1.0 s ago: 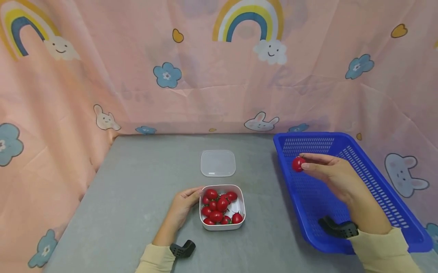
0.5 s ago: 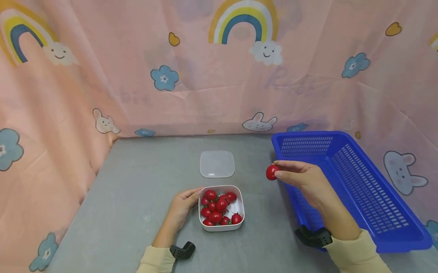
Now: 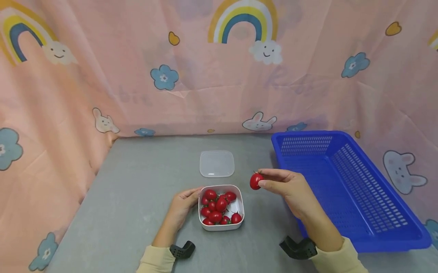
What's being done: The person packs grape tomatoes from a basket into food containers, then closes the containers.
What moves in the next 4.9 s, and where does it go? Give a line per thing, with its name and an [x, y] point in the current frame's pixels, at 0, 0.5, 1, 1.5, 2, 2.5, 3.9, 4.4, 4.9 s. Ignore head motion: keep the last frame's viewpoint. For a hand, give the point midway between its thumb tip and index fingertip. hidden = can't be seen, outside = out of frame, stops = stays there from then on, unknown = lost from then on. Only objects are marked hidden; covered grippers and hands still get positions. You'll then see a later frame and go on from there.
red grape tomato: [256, 181] [241, 192] [233, 200] [230, 205] [229, 207] stops
left hand: [209, 190] [209, 190] [209, 190] [209, 190] [209, 190] [209, 190] [202, 159] [206, 157] [206, 159]
right hand: [262, 176] [249, 186] [241, 194] [235, 202] [234, 205] [235, 205] [246, 155] [242, 161] [242, 162]

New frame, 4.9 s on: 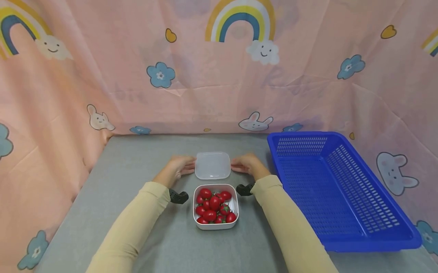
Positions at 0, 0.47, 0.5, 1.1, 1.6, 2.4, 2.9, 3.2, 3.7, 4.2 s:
translucent plastic lid: [213, 165] [210, 163] [210, 163] [212, 164] [213, 166] [215, 173] [215, 182] [215, 189] [215, 196] [215, 203]
left hand: [202, 158] [202, 159] [202, 159] [203, 161] [204, 163] [204, 175] [203, 184] [202, 189] [204, 195] [202, 190]
right hand: [238, 161] [235, 159] [235, 159] [239, 161] [241, 163] [244, 173] [245, 180] [242, 185] [244, 191] [244, 197]

